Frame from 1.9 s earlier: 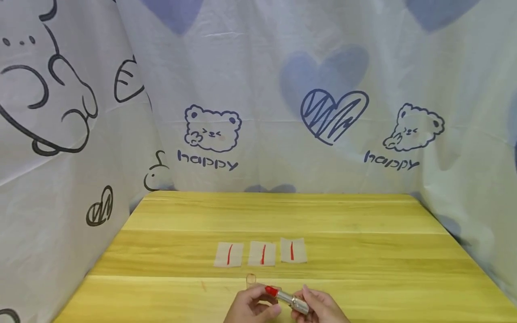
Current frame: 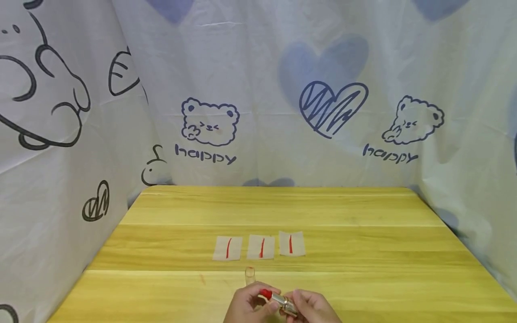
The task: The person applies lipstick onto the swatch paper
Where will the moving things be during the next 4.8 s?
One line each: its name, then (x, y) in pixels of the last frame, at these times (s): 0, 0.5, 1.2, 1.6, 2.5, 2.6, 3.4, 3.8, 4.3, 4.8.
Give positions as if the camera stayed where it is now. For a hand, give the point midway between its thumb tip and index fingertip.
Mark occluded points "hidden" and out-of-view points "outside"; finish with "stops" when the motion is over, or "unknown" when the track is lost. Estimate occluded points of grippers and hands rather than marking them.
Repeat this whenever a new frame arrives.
red lipstick in metallic tube: (281, 302) (281, 306) (281, 307) (282, 310) (291, 291) (294, 288) (293, 285) (295, 285) (302, 278) (303, 271)
left hand: (277, 288) (273, 293) (277, 291) (278, 295) (242, 258) (244, 259) (248, 267) (253, 269) (255, 269) (250, 265)
right hand: (282, 289) (280, 295) (281, 298) (280, 301) (288, 284) (290, 281) (291, 280) (293, 279) (300, 271) (302, 266)

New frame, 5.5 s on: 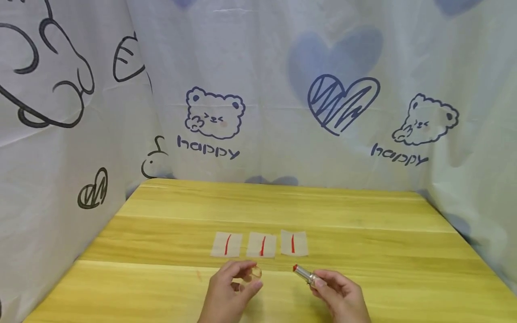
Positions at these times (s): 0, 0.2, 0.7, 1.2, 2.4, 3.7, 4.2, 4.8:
red lipstick in metallic tube: (309, 278) (305, 281) (298, 289) (289, 295) (285, 304) (290, 302) (310, 260) (319, 236)
clear lipstick cap: (251, 275) (254, 280) (263, 288) (266, 294) (273, 304) (279, 297) (304, 248) (320, 226)
left hand: (259, 266) (261, 271) (270, 281) (273, 288) (278, 300) (268, 284) (229, 256) (230, 265)
right hand: (308, 269) (306, 273) (300, 280) (294, 285) (290, 290) (289, 291) (307, 254) (313, 232)

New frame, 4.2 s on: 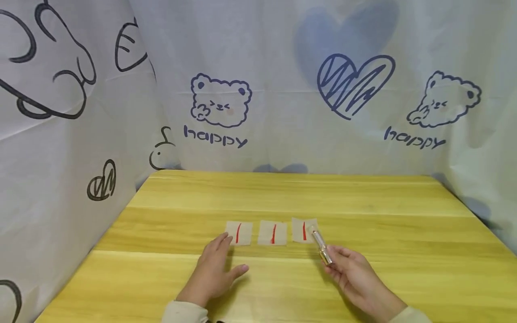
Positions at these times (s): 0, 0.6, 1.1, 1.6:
red lipstick in metallic tube: (323, 249) (331, 224) (330, 223) (328, 228)
clear lipstick cap: (317, 237) (332, 215) (332, 215) (329, 220)
right hand: (319, 244) (324, 221) (322, 222) (321, 227)

